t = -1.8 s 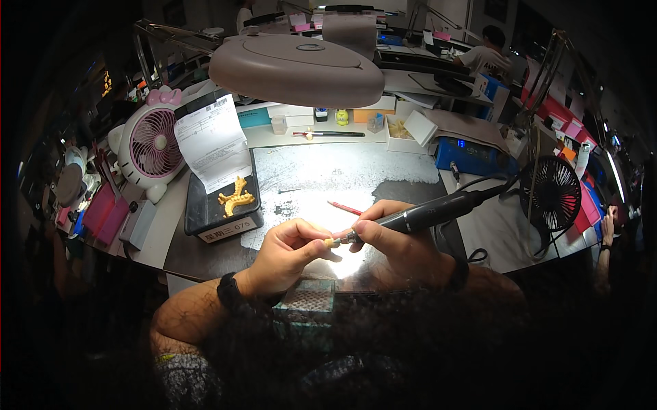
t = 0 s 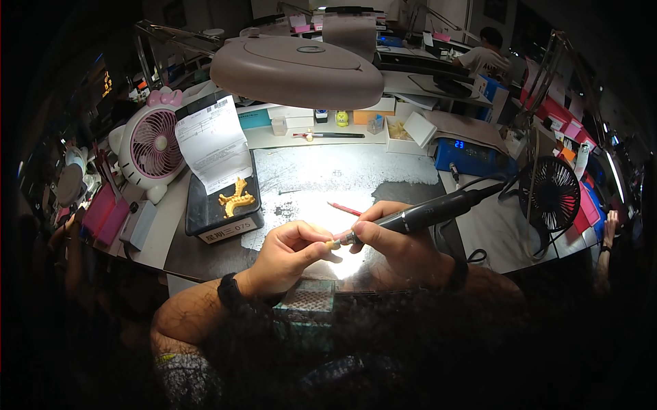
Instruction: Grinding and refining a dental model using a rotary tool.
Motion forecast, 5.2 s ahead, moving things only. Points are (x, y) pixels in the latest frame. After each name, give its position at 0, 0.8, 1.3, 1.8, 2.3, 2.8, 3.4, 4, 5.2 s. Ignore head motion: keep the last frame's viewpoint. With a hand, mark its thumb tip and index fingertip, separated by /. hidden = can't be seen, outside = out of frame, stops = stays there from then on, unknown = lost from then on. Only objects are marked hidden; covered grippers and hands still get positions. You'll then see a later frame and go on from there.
black rotary handpiece: (414, 217) (401, 231) (391, 249) (395, 245) (394, 246) (392, 247) (391, 248) hidden (391, 250)
right hand: (358, 228)/(354, 231) (351, 224)/(347, 204) (340, 251)/(334, 230) (343, 248)/(336, 220) (342, 251)/(334, 221) stops

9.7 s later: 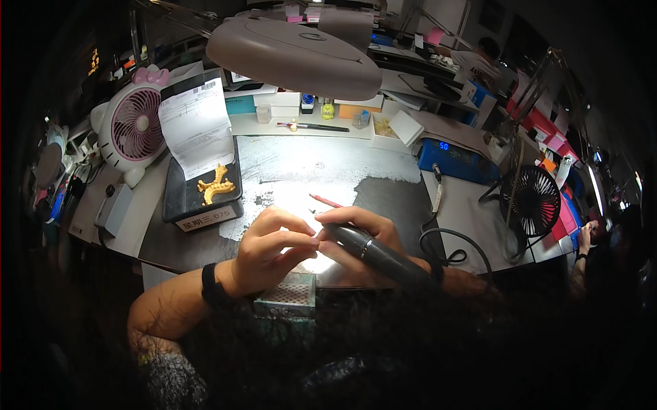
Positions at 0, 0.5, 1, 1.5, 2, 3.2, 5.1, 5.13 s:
black rotary handpiece: (375, 253) (371, 253) (372, 256) (363, 263) (359, 255) (368, 254) (370, 249) (370, 249)

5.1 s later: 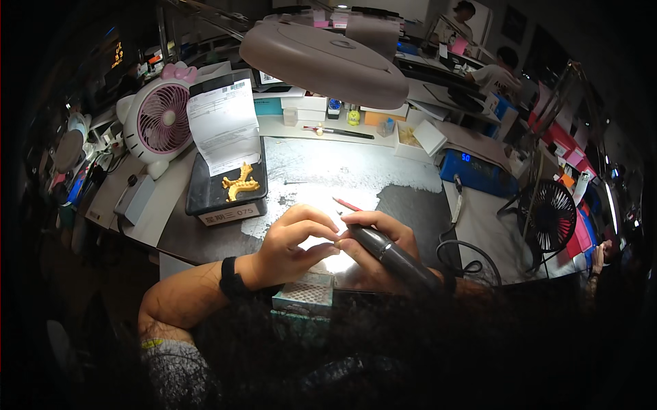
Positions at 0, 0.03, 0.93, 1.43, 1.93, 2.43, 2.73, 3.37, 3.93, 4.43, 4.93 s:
black rotary handpiece: (390, 254) (390, 254) (390, 263) (389, 263) (389, 262) (390, 259) (388, 257) (385, 254) (392, 249) (393, 249) (424, 227)
left hand: (335, 251)/(336, 239) (335, 251)/(335, 239) (335, 254)/(332, 246) (335, 255)/(331, 247) (337, 255)/(333, 248) (333, 248)/(332, 239) (334, 250)/(337, 240) (331, 263)/(339, 251) (330, 247)/(343, 241) (329, 248)/(338, 242) (325, 243)/(333, 238)
right hand: (343, 245)/(346, 222) (344, 245)/(345, 222) (344, 250)/(343, 226) (343, 250)/(342, 227) (344, 250)/(342, 227) (342, 250)/(345, 221) (340, 257)/(346, 220) (336, 265)/(339, 220) (343, 247)/(349, 211) (343, 249)/(348, 213) (381, 217)/(363, 200)

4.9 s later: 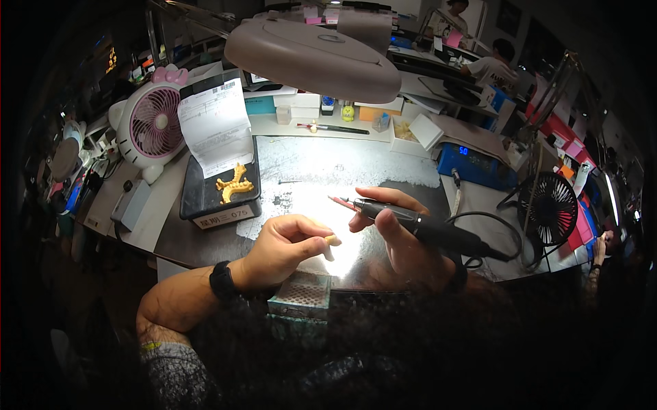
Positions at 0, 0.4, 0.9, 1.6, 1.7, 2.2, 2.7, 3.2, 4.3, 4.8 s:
right hand: (376, 216)/(357, 198) (374, 221)/(360, 219) (364, 227)/(359, 226) stops

